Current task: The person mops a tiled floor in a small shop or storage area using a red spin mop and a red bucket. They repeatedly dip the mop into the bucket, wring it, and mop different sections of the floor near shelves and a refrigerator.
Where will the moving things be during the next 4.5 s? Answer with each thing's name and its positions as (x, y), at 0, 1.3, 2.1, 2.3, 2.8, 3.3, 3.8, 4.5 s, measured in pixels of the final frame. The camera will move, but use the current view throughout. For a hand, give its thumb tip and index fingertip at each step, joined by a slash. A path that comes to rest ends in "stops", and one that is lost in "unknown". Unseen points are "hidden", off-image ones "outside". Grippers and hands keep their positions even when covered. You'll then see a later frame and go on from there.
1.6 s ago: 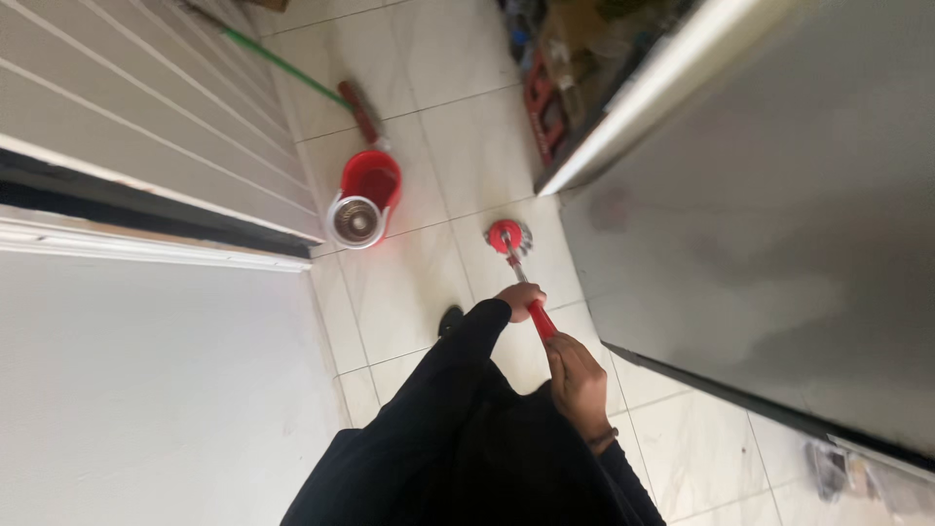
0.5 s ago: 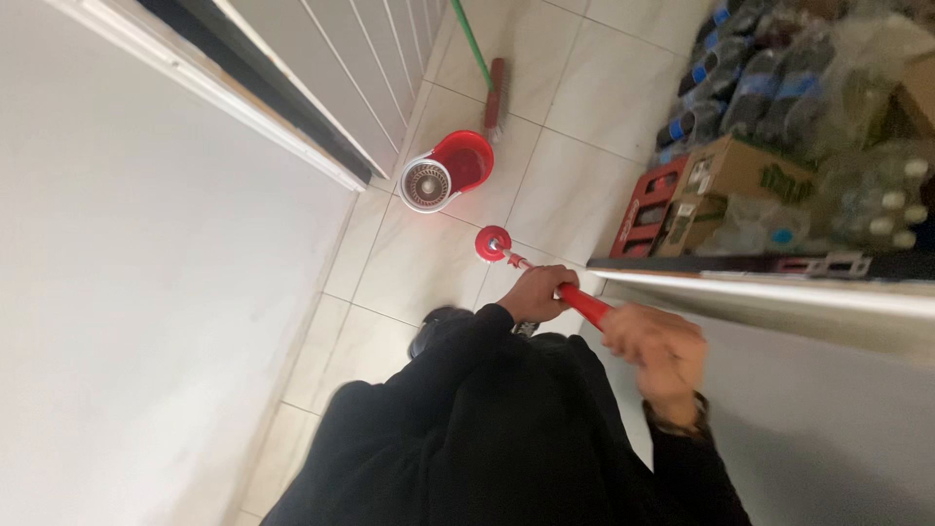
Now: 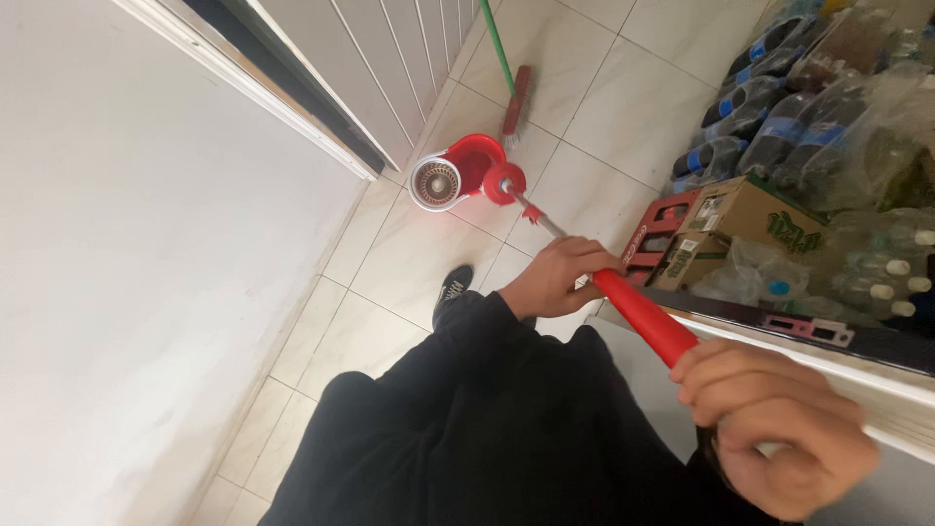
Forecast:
red spin mop: (560, 234) (487, 161) (476, 162) (474, 157) (475, 169) (487, 170) (534, 191) (592, 289)
left hand: (613, 287)/(621, 272) (532, 202)/(538, 185) (523, 211)/(531, 191) (524, 207)/(537, 185) (522, 214)/(535, 193) (523, 219)/(541, 199) (558, 240)/(578, 222) (608, 301)/(636, 296)
right hand: (794, 472)/(720, 446) (521, 157)/(527, 197) (508, 170)/(510, 215) (527, 187)/(521, 228) (522, 204)/(517, 244) (537, 213)/(526, 254) (662, 299)/(615, 324) outside/(750, 514)

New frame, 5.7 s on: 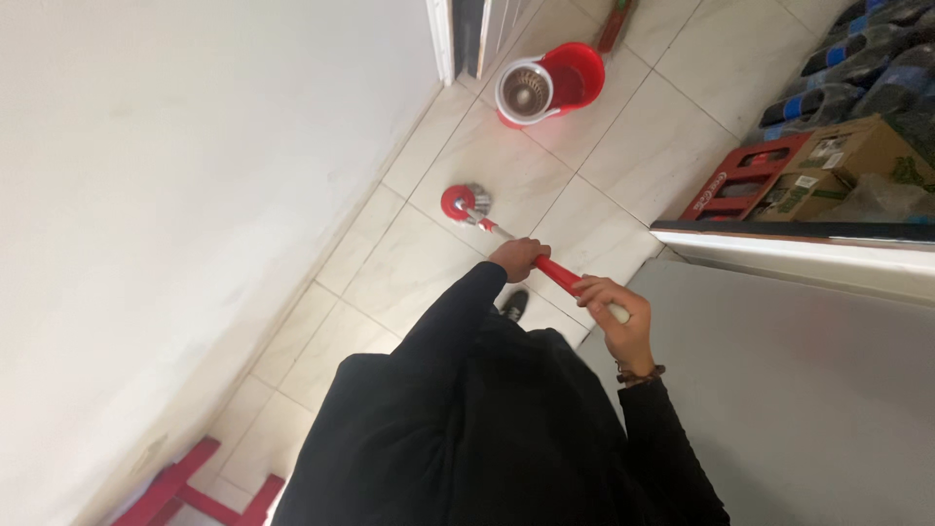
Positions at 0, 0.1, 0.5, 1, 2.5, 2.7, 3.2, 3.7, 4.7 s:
red spin mop: (507, 237) (510, 237) (512, 262) (493, 263) (494, 317) (460, 332) (373, 361) (458, 315) (563, 257)
left hand: (538, 266)/(553, 255) (536, 268)/(542, 259) (535, 291)/(543, 282) (513, 294)/(520, 281) (520, 355)/(526, 341) (492, 361)/(494, 347) (429, 359)/(418, 354) (506, 308)/(493, 306) (581, 301)/(572, 293)
right hand: (595, 296)/(594, 314) (586, 303)/(586, 321) (587, 338)/(593, 316) (532, 350)/(539, 333) (512, 445)/(521, 397) (492, 446)/(490, 399) (407, 450)/(401, 425) (484, 395)/(487, 388) (624, 358)/(638, 361)

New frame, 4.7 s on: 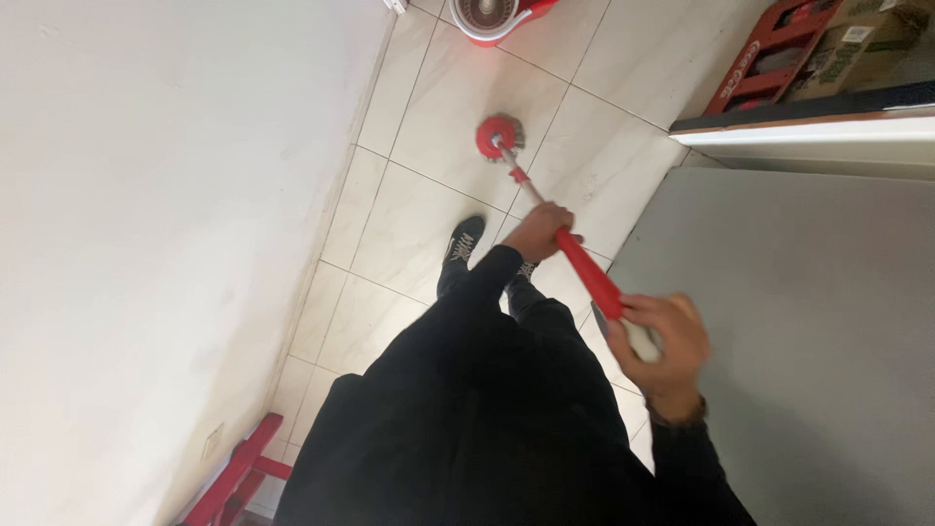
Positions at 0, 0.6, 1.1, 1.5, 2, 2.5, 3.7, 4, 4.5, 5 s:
red spin mop: (538, 200) (411, 213) (414, 214) (471, 148) (585, 187) (557, 245) (400, 339) (499, 355) (522, 409) (401, 406)
left hand: (578, 240)/(565, 233) (461, 229)/(448, 238) (462, 237)/(458, 227) (504, 182)/(505, 171) (592, 224)/(601, 220) (553, 278)/(561, 273) (438, 332)/(439, 325) (521, 345)/(522, 343) (526, 396)/(539, 398) (427, 396)/(437, 394)
right hand: (605, 316)/(622, 317) (442, 289)/(448, 288) (449, 254)/(447, 270) (536, 231)/(536, 255) (637, 304)/(625, 327) (594, 379)/(576, 386) (418, 450)/(424, 466) (519, 509)/(521, 515) outside outside

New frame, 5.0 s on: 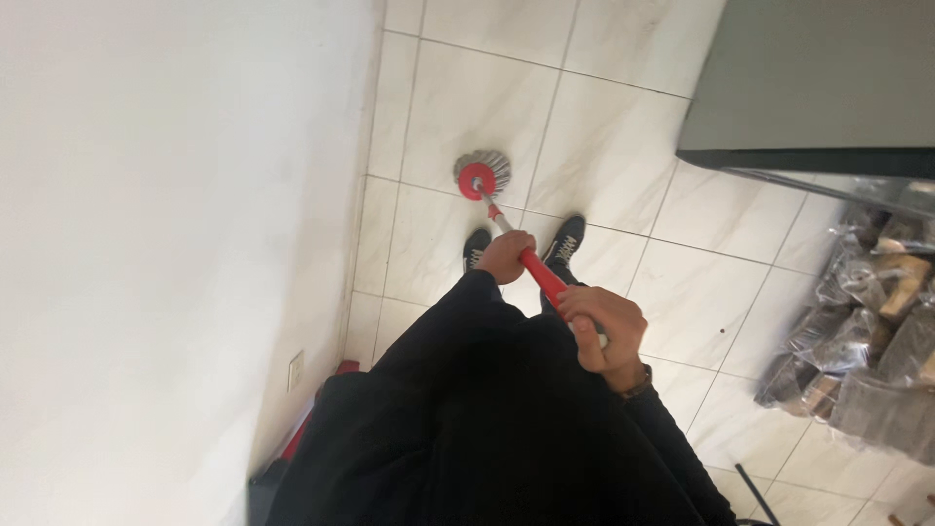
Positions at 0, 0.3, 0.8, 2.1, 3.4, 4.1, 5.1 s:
red spin mop: (507, 229) (429, 249) (506, 183) outside outside outside outside
left hand: (521, 261)/(533, 254) (473, 269)/(475, 253) (541, 208)/(537, 195) (734, 57)/(752, 40) outside outside outside
right hand: (580, 315)/(565, 321) (456, 299)/(455, 307) (554, 221)/(573, 254) outside/(896, 25) outside outside outside

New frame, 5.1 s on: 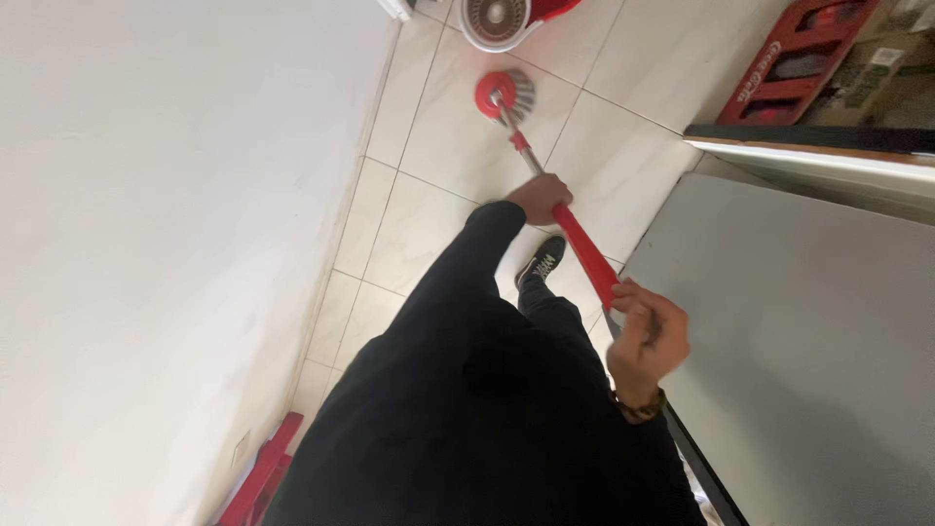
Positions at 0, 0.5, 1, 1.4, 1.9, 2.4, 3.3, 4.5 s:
red spin mop: (538, 172) (414, 179) (449, 218) (538, 224) (645, 234) (663, 121) outside outside
left hand: (561, 218)/(568, 211) (477, 207)/(465, 205) (493, 237)/(490, 222) (568, 239)/(567, 230) (649, 237)/(656, 232) (712, 173)/(740, 164) outside outside
right hand: (647, 303)/(636, 299) (460, 280)/(454, 281) (503, 307)/(493, 311) (610, 352)/(592, 351) (781, 473)/(736, 440) outside outside outside

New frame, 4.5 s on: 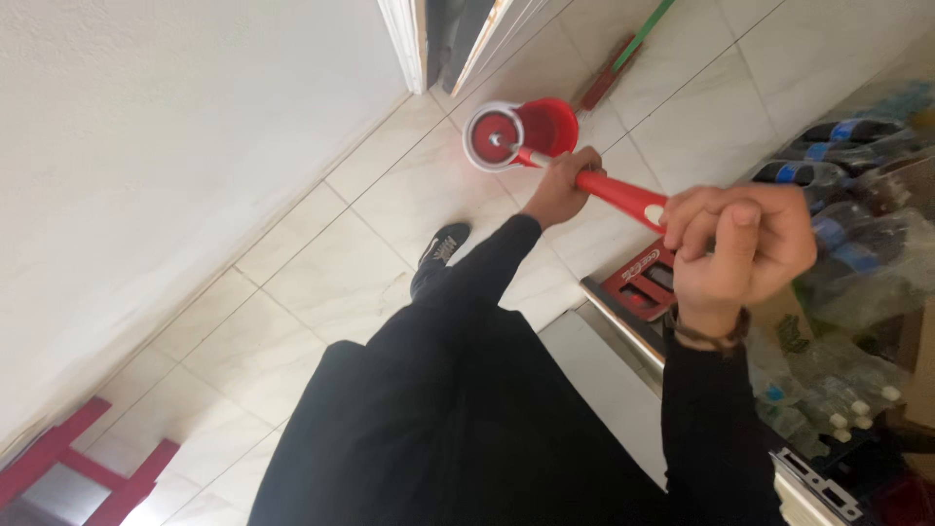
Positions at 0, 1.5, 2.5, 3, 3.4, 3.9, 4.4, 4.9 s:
red spin mop: (584, 180) (565, 225) (612, 208) (566, 246) (580, 217) (546, 184) (537, 168) (525, 159)
left hand: (592, 181)/(598, 176) (515, 176)/(523, 175) (536, 197)/(525, 204) (521, 176)/(510, 164) (543, 197)/(549, 178) (574, 201)/(590, 184) (570, 182)/(578, 173) (570, 175)/(575, 165)
right hand: (753, 207)/(728, 212) (693, 337)/(655, 328) (742, 339)/(714, 332) (709, 363)/(646, 369) (653, 298)/(615, 313) (606, 191)/(591, 196) (637, 176)/(625, 165) (567, 161)/(567, 141)

